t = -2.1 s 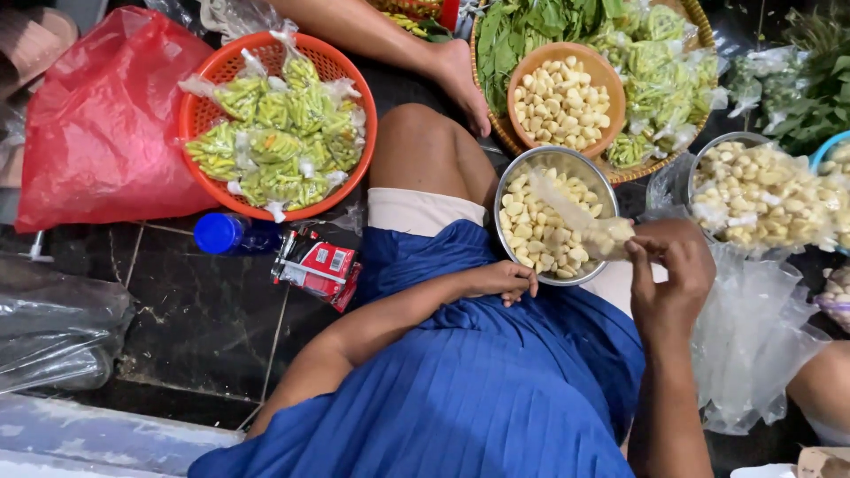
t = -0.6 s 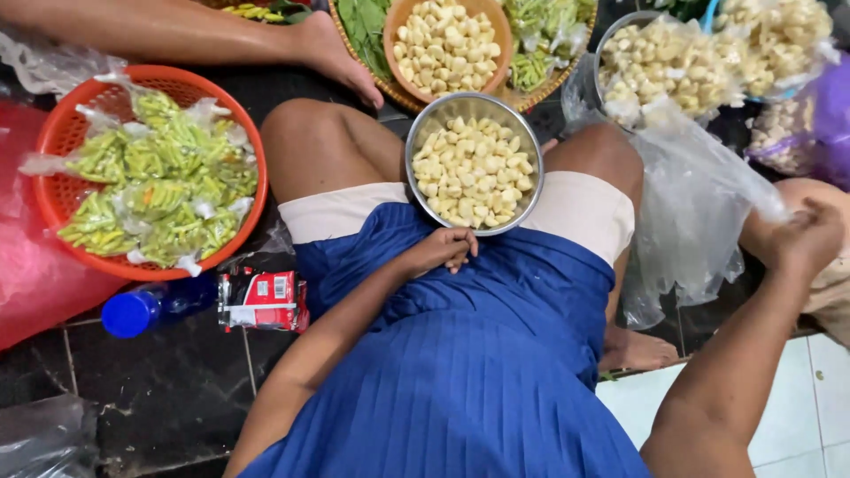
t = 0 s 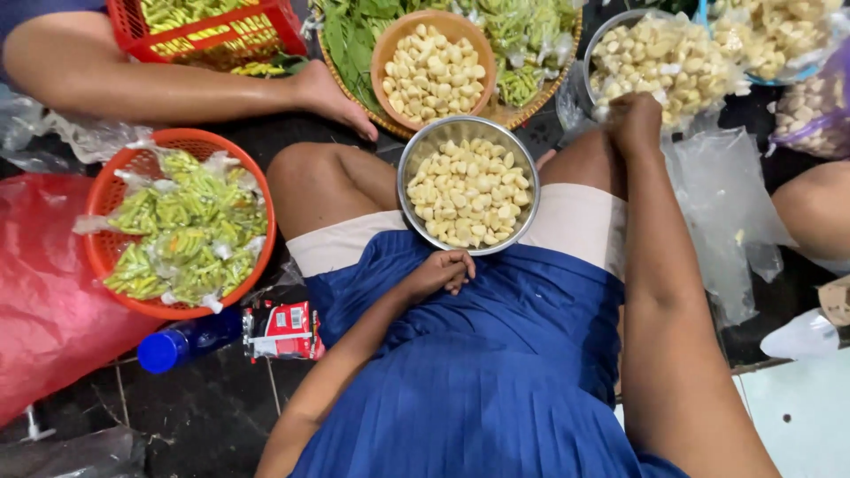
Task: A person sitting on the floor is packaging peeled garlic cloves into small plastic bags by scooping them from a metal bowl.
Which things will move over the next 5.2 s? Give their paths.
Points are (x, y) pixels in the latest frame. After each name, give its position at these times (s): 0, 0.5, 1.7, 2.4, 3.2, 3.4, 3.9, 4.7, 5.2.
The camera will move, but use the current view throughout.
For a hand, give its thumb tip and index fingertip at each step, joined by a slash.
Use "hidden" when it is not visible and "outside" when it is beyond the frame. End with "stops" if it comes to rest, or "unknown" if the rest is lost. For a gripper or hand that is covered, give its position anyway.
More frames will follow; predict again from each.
small clear garlic bag: (624, 106) (517, 276) (483, 256) (546, 188) (501, 179) (500, 171) (509, 152) (792, 231) hidden
left hand: (469, 268)/(475, 277) (474, 272)/(485, 269) (467, 288)/(460, 291) (446, 231)/(417, 259) (464, 278)/(486, 247) (469, 279)/(488, 246) (472, 277)/(484, 241) (469, 277)/(481, 238) (470, 275)/(478, 237)
right hand: (610, 116)/(609, 100) (567, 248)/(556, 235) (501, 239)/(490, 235) (593, 171)/(595, 169) (526, 144)/(535, 138) (523, 137)/(533, 123) (538, 111)/(550, 99) outside (645, 121)/(641, 91)

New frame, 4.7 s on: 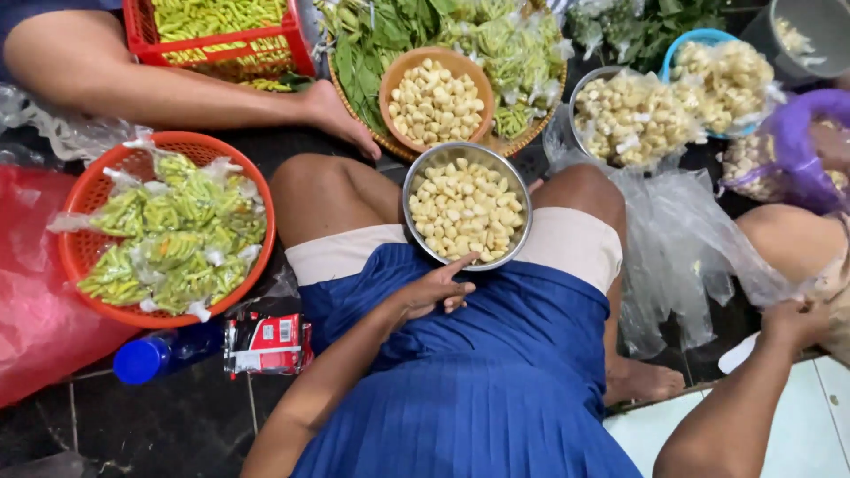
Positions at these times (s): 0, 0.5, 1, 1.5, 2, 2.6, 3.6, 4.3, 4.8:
small clear garlic bag: hidden (628, 141) (648, 155) (456, 294) (493, 304) (471, 292) (515, 210) (528, 173) (618, 166)
left hand: (473, 292)/(481, 257) (473, 291)/(478, 256) (473, 291)/(482, 257) (467, 308)/(468, 309) (472, 316)/(466, 327) (443, 278)/(465, 267) (459, 269)/(483, 259) (472, 289)/(489, 264) (476, 290)/(491, 265)
right hand: (802, 297)/(805, 287) (622, 162)/(618, 136) (670, 147)/(681, 145) (463, 281)/(451, 263) (553, 223)/(570, 205) (490, 307)/(481, 265) (540, 194)/(546, 190) (546, 154)/(553, 151) (721, 146)/(723, 155)

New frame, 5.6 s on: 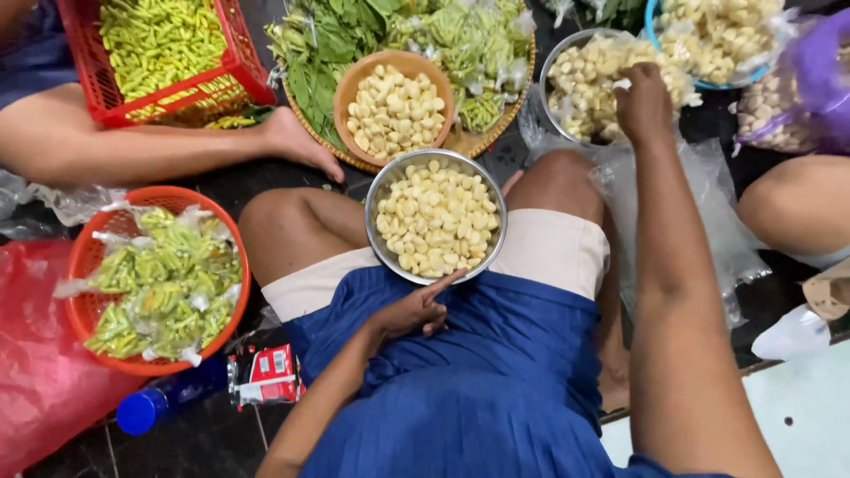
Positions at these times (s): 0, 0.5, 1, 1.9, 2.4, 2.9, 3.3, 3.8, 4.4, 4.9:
small clear garlic bag: (624, 88) (641, 95) (475, 298) (458, 309) (437, 306) (442, 289) (469, 263) (492, 246) (513, 226) (450, 210)
left hand: (448, 309)/(466, 270) (453, 301)/(473, 282) (458, 310)/(470, 274) (452, 325)/(457, 335) (434, 314)/(438, 324) (419, 297)/(444, 280) (412, 270)/(445, 251) (423, 255)/(445, 225) (429, 253)/(426, 276) (436, 312)/(482, 280)
right hand: (620, 86)/(620, 71) (665, 68)/(664, 72) (467, 306)/(467, 293) (453, 273)/(445, 262) (441, 299)/(429, 272) (453, 293)/(448, 278) (506, 250)/(486, 239) (531, 248)/(517, 228) (551, 226)/(552, 226) (492, 189)/(502, 189)

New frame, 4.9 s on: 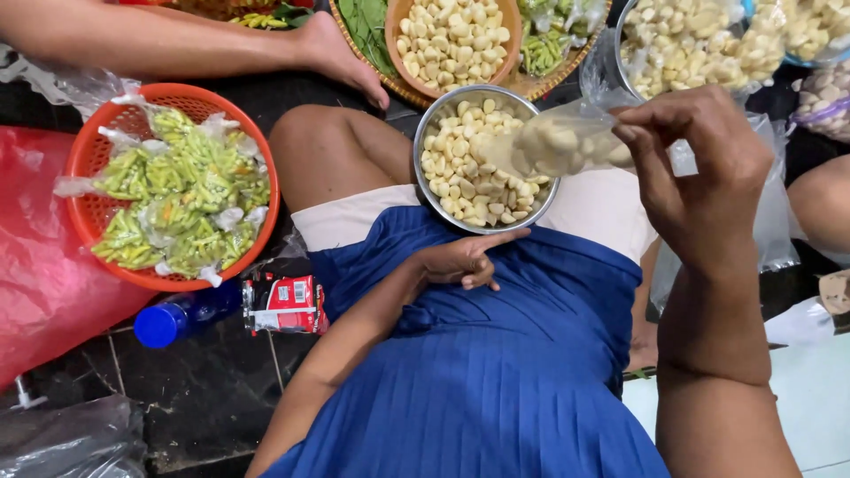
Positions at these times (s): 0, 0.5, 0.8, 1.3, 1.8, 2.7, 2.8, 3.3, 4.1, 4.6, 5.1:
small clear garlic bag: (558, 145) (582, 124) (672, 132) (600, 151) (805, 205) hidden hidden hidden hidden hidden hidden
small clear garlic bag: hidden hidden hidden hidden hidden (715, 80) (726, 79) (550, 291) (497, 273) (518, 232) (563, 224)
left hand: (485, 261)/(527, 234) (486, 267)/(523, 239) (489, 268)/(526, 239) (497, 271)/(525, 241) (498, 281)/(528, 239) (504, 288)/(526, 257) (513, 280)/(532, 255) (496, 280)/(520, 244) (487, 251)/(494, 274) (485, 237)/(493, 269) (503, 249)/(508, 273)
right hand: (621, 124)/(631, 126) (656, 83)/(672, 86) (799, 108)/(806, 115) (637, 142)/(639, 136) outside (752, 60)/(755, 57) (772, 54)/(762, 60) (548, 267)/(541, 273) (508, 245)/(473, 266) (539, 227)/(517, 213) (597, 206)/(582, 203)

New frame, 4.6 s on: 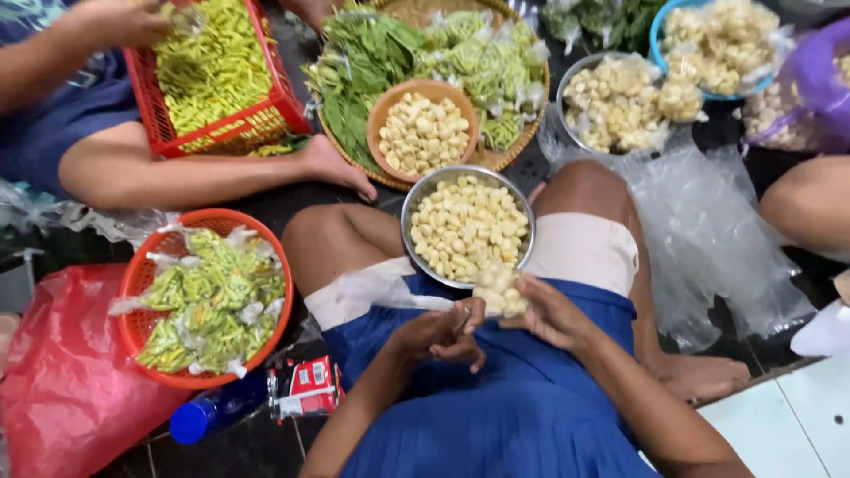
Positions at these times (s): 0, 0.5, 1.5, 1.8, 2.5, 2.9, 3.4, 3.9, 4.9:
small clear garlic bag: (495, 292) (536, 278) (460, 210) (464, 208) (459, 216) (464, 191) (476, 199) (594, 195) hidden
left hand: (458, 302)/(472, 330) (480, 310)/(491, 332) (467, 331)/(532, 311) (482, 327)/(525, 310) (487, 315)/(519, 294) (486, 320)/(523, 301) (485, 322)/(521, 303) (483, 322)/(519, 304) (488, 317)/(519, 302)
right hand: (518, 284)/(497, 275) (568, 256)/(555, 255) (484, 184)/(495, 185) (494, 180)/(501, 181) (489, 172)/(499, 168) (514, 154)/(522, 158) (511, 160)/(516, 151) (708, 139)/(710, 140) (525, 173)/(528, 159)

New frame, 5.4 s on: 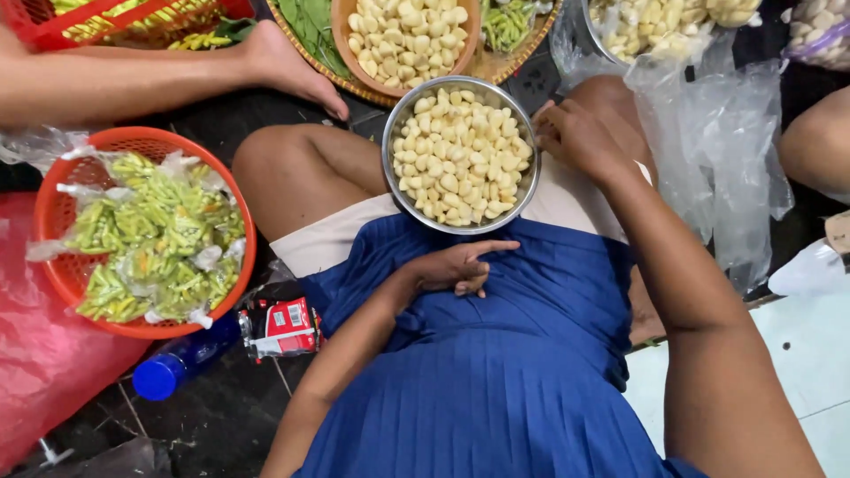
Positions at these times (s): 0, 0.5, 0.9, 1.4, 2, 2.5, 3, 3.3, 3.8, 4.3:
steel bowl of peeled garlic: (461, 155) (460, 159) (464, 167) (489, 159) outside outside hidden hidden hidden outside
orange bowl of peeled garlic: (405, 35) (405, 35) (405, 35) (405, 35) (405, 35) (405, 35) (405, 35) (407, 39) outside (764, 77)
left hand: (490, 266)/(517, 245) (487, 243)/(513, 241) (479, 234)/(457, 263) (445, 260)/(426, 297) (461, 241)/(482, 237) (599, 107)/(627, 160) (461, 233)/(476, 235) (462, 243)/(483, 233) (460, 229)/(478, 237) (471, 228)/(486, 231)
right hand: (538, 141)/(538, 123) (506, 119)/(502, 105) (512, 142)/(499, 137) (545, 181)/(530, 160) outside outside outside (438, 79)/(439, 83) (539, 78)/(530, 77) (723, 147)/(729, 139)

